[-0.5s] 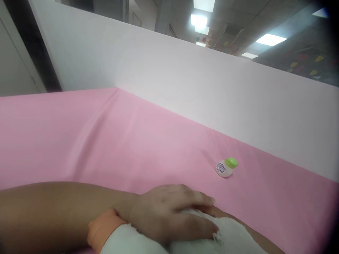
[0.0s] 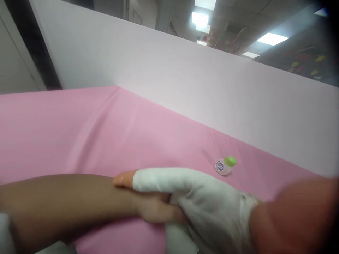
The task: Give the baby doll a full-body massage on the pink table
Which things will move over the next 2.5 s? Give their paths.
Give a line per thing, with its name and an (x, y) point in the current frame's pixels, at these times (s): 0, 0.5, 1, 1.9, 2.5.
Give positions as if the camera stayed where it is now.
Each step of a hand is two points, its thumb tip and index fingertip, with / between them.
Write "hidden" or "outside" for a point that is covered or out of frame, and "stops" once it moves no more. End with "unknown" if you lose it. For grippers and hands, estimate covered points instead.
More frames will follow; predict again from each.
baby doll in white outfit: (200, 206) (199, 189) (195, 182) (196, 176) (198, 178)

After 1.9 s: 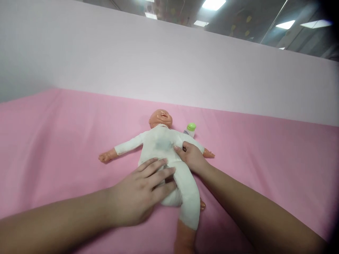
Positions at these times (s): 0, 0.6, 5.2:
left hand: (154, 198)/(177, 185) (144, 204)/(152, 211) unknown

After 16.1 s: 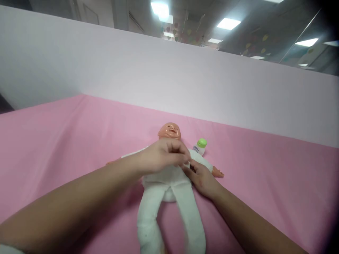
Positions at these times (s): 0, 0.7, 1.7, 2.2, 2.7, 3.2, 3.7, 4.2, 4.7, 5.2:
left hand: (190, 162)/(189, 165) (173, 147)/(173, 148) (173, 152)/(170, 152) (174, 152)/(170, 152) (174, 151)/(171, 151) (137, 144)/(138, 143) (124, 152)/(126, 148) (127, 149)/(126, 144) (125, 150)/(122, 144) (128, 133)/(125, 130)

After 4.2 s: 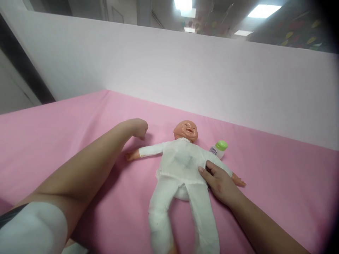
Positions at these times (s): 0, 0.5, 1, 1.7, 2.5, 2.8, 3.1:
left hand: (142, 142)/(142, 137) (140, 142)/(138, 137) (144, 127)/(141, 124) (154, 129)/(149, 114) (179, 142)/(192, 129) (182, 151)/(202, 150) (183, 151)/(202, 148)

